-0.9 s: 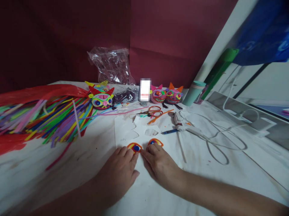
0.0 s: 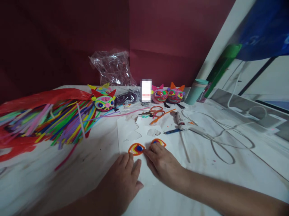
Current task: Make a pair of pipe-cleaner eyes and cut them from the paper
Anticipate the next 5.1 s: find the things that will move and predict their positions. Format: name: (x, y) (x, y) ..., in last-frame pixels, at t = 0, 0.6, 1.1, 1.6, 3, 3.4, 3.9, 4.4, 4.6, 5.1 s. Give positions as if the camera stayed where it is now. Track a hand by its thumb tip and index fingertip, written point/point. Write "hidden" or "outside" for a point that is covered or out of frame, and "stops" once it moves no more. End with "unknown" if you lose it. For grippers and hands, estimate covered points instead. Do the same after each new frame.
left hand: (141, 184)/(139, 162) (140, 186)/(136, 165) (138, 183)/(136, 167) (138, 184)/(137, 167) (131, 158)/(134, 158) (136, 154)/(138, 152) (137, 155)/(138, 153) (135, 155)/(139, 154) stops
right hand: (148, 158)/(143, 155) (147, 158)/(142, 154) (148, 157)/(143, 154) (148, 158)/(143, 156) (159, 151)/(153, 154) (150, 173)/(148, 175) (150, 171)/(145, 162) (148, 170)/(142, 157) (147, 170)/(143, 158) (147, 165)/(143, 158)

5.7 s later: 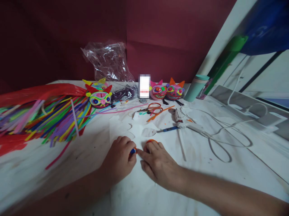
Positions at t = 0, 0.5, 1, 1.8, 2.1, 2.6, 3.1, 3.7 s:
left hand: (132, 152)/(135, 153) (132, 152)/(135, 153) (122, 135)/(123, 132) (117, 147)/(122, 147) (116, 153)/(119, 153) (120, 152)/(119, 154) (121, 145)/(120, 148) (132, 151)/(135, 149)
right hand: (143, 161)/(136, 153) (145, 158)/(137, 154) (159, 130)/(162, 136) (144, 158)/(136, 154) (143, 159)/(135, 155) (143, 159)/(135, 155) (146, 155)/(139, 153) (159, 134)/(156, 137)

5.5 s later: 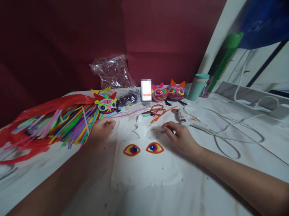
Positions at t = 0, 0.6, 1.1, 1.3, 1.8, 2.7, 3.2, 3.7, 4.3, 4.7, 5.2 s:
white paper sheet with two pipe-cleaner eyes: (143, 153) (143, 153) (143, 153) (143, 153) (143, 153) (143, 153) (143, 153) (143, 153) (143, 153) (143, 153) (143, 147)
left hand: (116, 124)/(115, 126) (135, 152)/(138, 148) (136, 149)/(137, 150) (136, 148)/(137, 151) (138, 147)/(137, 150) (137, 154)/(139, 156) (137, 154)/(139, 156) (118, 128)/(119, 131) (134, 150)/(136, 145) (126, 139)/(123, 129) (124, 133)/(125, 129)
right hand: (165, 129)/(162, 131) (163, 137)/(158, 138) (160, 139)/(157, 141) (160, 139)/(156, 141) (160, 139)/(156, 141) (157, 140)/(156, 144) (157, 143)/(155, 146) (158, 140)/(159, 144) (160, 139)/(159, 142) unknown

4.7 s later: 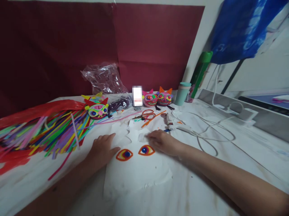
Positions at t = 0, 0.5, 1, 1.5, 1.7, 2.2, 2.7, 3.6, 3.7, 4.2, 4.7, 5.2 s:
white paper sheet with two pipe-cleaner eyes: (136, 157) (134, 151) (134, 142) (135, 141) (135, 141) (136, 142) (135, 143) (131, 138) (130, 137) (128, 136) (130, 138) (130, 137)
left hand: (117, 146)/(115, 135) (115, 138)/(116, 135) (112, 132)/(112, 133) (119, 138)/(119, 136) (120, 140)/(119, 138) (120, 139)/(121, 137) (122, 141)/(122, 136) (117, 135)/(116, 131) (116, 135)/(115, 130) (113, 133)/(112, 130) (117, 135)/(115, 131) (117, 135)/(115, 131)

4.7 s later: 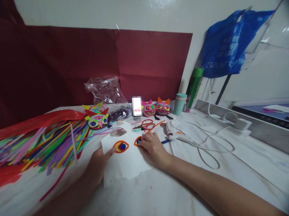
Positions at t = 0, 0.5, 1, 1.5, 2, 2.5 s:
white paper sheet with two pipe-cleaner eyes: (132, 149) (131, 149) (135, 151) (135, 152) (137, 154) (138, 155)
left hand: (118, 147)/(116, 142) (118, 146)/(115, 142) (121, 149)/(118, 143) (121, 149)/(119, 143) (123, 151)/(121, 145) (124, 151)/(123, 146)
right hand: (140, 144)/(138, 147) (153, 128)/(152, 131) (137, 148)/(135, 150) (142, 139)/(144, 143) (140, 145)/(140, 149) (137, 146)/(137, 151)

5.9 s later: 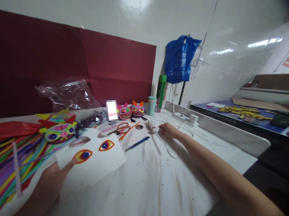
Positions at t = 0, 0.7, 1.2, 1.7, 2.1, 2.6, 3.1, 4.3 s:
white paper sheet with two pipe-cleaner eyes: hidden (86, 160) (89, 159) (88, 155) (91, 158) (99, 150) (93, 152) (89, 149)
red-handled scissors: (119, 130) (119, 130) (119, 130) (127, 123) (119, 143) (125, 140) (126, 138) (124, 148)
right hand: (162, 130)/(159, 128) (132, 129)/(132, 131) (118, 133)/(118, 130) (127, 127)/(128, 124) (109, 146)/(118, 148) (118, 145)/(126, 144) (119, 139)/(126, 143) (117, 149)/(122, 152)

